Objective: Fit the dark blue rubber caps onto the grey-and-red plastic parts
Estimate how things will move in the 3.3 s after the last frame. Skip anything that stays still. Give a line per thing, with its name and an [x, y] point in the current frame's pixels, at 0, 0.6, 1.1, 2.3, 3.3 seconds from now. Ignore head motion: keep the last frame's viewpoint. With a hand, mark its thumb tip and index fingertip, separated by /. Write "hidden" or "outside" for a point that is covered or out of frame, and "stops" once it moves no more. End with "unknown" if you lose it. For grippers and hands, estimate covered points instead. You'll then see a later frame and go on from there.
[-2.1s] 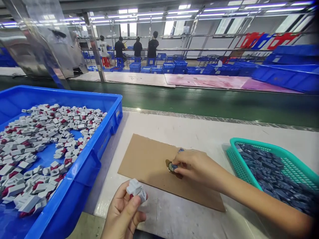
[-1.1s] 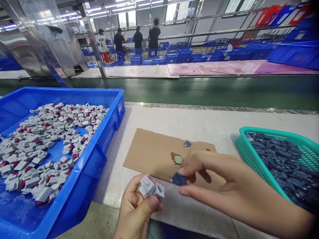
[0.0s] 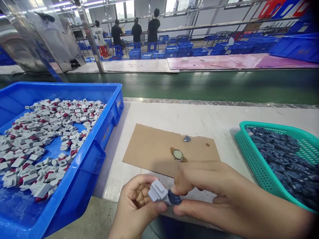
grey-and-red plastic part: [159, 193] [160, 193] [157, 185] [161, 193] [156, 192]
dark blue rubber cap: [174, 197] [174, 200] [169, 192] [159, 180] [154, 180]
left hand: [167, 203]/[155, 180] [167, 202]/[158, 179] [162, 195]/[156, 175] [157, 182]/[168, 195] [153, 181]/[159, 191]
right hand: [176, 203]/[182, 201] [175, 208]/[179, 199] [174, 194]/[162, 186] [150, 205]/[151, 172] [147, 202]/[151, 175]

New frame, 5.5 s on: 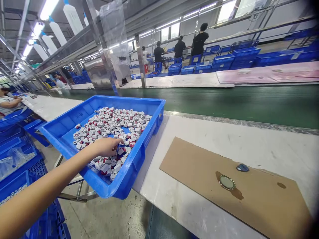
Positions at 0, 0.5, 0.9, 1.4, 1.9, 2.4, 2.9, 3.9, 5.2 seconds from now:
grey-and-red plastic part: hidden [117, 147] [138, 166] [187, 208] [189, 211] [203, 209] [206, 214] [207, 219] [215, 229]
dark blue rubber cap: hidden hidden [246, 189] [231, 182] [229, 181] [244, 201] [232, 222] [225, 227] [212, 213]

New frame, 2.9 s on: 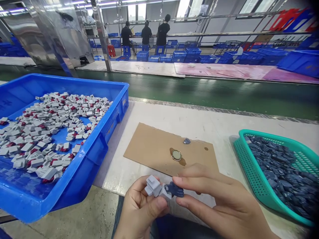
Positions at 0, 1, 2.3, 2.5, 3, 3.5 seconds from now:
grey-and-red plastic part: [157, 188] [159, 190] [163, 200] [163, 199] [166, 203] [163, 204]
dark blue rubber cap: [175, 190] [171, 193] [162, 186] [161, 186] [166, 189] [163, 190]
left hand: [169, 195]/[159, 181] [168, 198]/[158, 181] [160, 194]/[161, 186] [159, 195]/[160, 187] [160, 197]/[170, 198] [159, 197]/[167, 194]
right hand: [180, 195]/[176, 183] [172, 196]/[167, 190] [152, 205]/[158, 182] [153, 206]/[155, 178] [153, 225]/[149, 175] [149, 226]/[144, 177]

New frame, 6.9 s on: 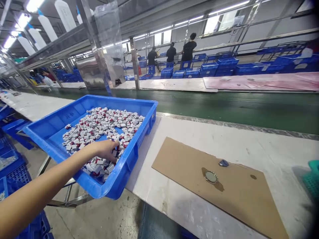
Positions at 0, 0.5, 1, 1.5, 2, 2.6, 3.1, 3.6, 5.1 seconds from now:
grey-and-red plastic part: hidden [90, 149] [135, 178] [155, 186] [158, 189] [158, 194] [165, 195] [166, 199] [202, 197]
dark blue rubber cap: hidden hidden [249, 202] [256, 199] [241, 200] [237, 194] [216, 178] [212, 174] [222, 202]
left hand: [116, 158]/[119, 151] [89, 131]/[96, 146] [126, 168]/[135, 171] [165, 185]/[154, 177] [163, 184]/[162, 179] [163, 186]/[163, 184] [174, 197]/[167, 185] [173, 200]/[163, 184] [211, 201]/[198, 186]

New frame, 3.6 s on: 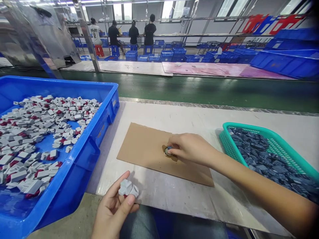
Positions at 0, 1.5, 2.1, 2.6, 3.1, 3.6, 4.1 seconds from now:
grey-and-red plastic part: [128, 189] [161, 175] [165, 181] [160, 175] [169, 184] [167, 187] [166, 192]
dark blue rubber cap: [169, 149] [175, 175] [177, 184] [169, 173] [170, 173] [168, 177] [167, 182]
left hand: [135, 189]/[127, 173] [167, 177]/[157, 165] [170, 187]/[161, 171] [165, 175]/[160, 162] [167, 178]/[168, 166] [164, 179]/[168, 171] [163, 187]/[167, 178]
right hand: [172, 150]/[174, 152] [176, 180]/[177, 173] [179, 193]/[181, 186] [172, 197]/[162, 165] [162, 188]/[161, 163] [159, 189]/[159, 168] [154, 211]/[147, 168]

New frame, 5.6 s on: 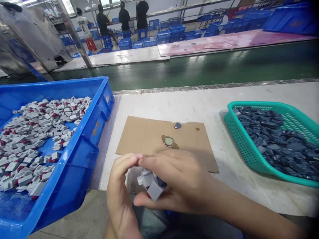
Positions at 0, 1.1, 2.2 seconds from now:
grey-and-red plastic part: [151, 185] [152, 185] [166, 200]
dark blue rubber cap: [161, 181] [151, 172] [162, 184]
left hand: [126, 182]/[134, 155] [146, 163]/[157, 158] [155, 186]/[164, 188]
right hand: [136, 206]/[144, 173] [136, 208]/[135, 164] outside/[144, 184]

